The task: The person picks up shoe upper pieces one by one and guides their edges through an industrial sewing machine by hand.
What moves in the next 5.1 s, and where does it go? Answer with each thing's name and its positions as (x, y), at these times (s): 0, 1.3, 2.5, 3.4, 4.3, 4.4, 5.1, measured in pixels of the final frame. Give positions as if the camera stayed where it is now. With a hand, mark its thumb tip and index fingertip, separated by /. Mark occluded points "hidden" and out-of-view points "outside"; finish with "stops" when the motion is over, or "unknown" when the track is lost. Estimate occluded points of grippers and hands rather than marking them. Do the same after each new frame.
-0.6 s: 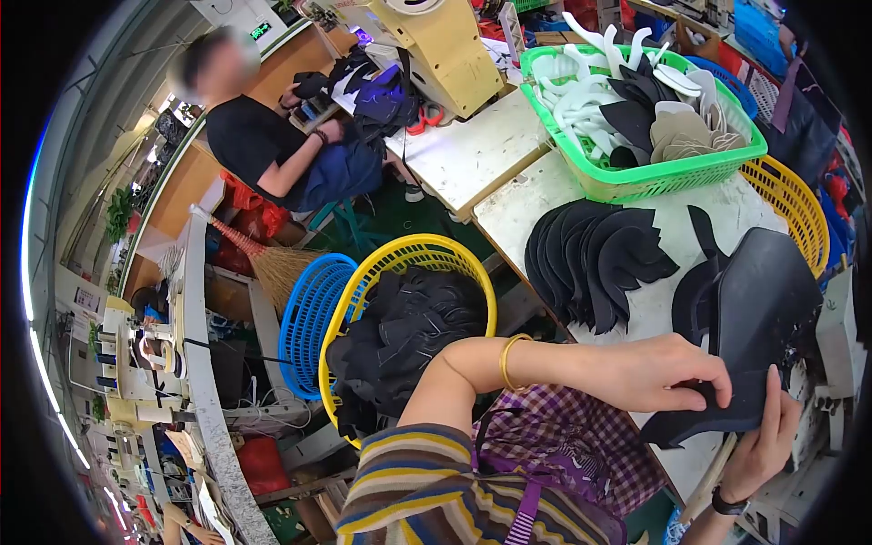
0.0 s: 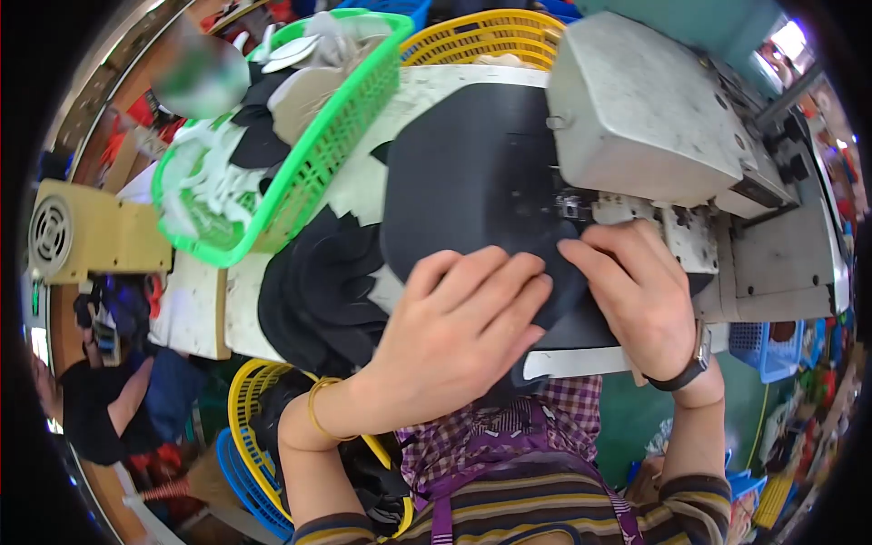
black curved shoe upper piece: (548, 307) (530, 286) (571, 267) (567, 244) (548, 230) (547, 229) (515, 139)
left hand: (519, 333)/(542, 282) (514, 294)/(545, 230) (550, 272)/(553, 203) (530, 218)/(537, 191) (531, 224)/(551, 189) (525, 228)/(549, 194) (535, 254)/(547, 199)
right hand: (597, 287)/(576, 244) (601, 273)/(586, 218) (636, 283)/(633, 246) (629, 266)/(634, 241) (574, 286)/(588, 221) (573, 288)/(587, 224) (574, 285)/(578, 220)

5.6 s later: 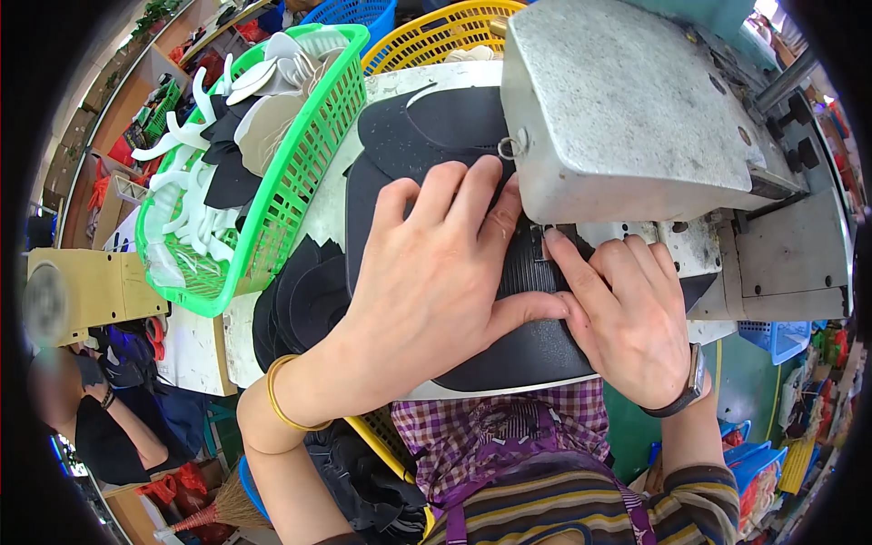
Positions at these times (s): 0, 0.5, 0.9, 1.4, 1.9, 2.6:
black curved shoe upper piece: (429, 140) (405, 194) (301, 299) (312, 298) stops
black curved shoe upper piece: hidden hidden (420, 264) (391, 360) (521, 365) (538, 319)
left hand: (549, 309)/(505, 204) (386, 160)/(356, 126) (292, 318)/(265, 283) (398, 321)/(408, 326) (480, 406)/(484, 361) (507, 351)/(519, 285)
right hand: (571, 305)/(552, 238) (529, 379)/(510, 328) (457, 269)/(456, 250) (450, 413)/(429, 388) (568, 348)/(518, 304) (582, 291)/(561, 238)

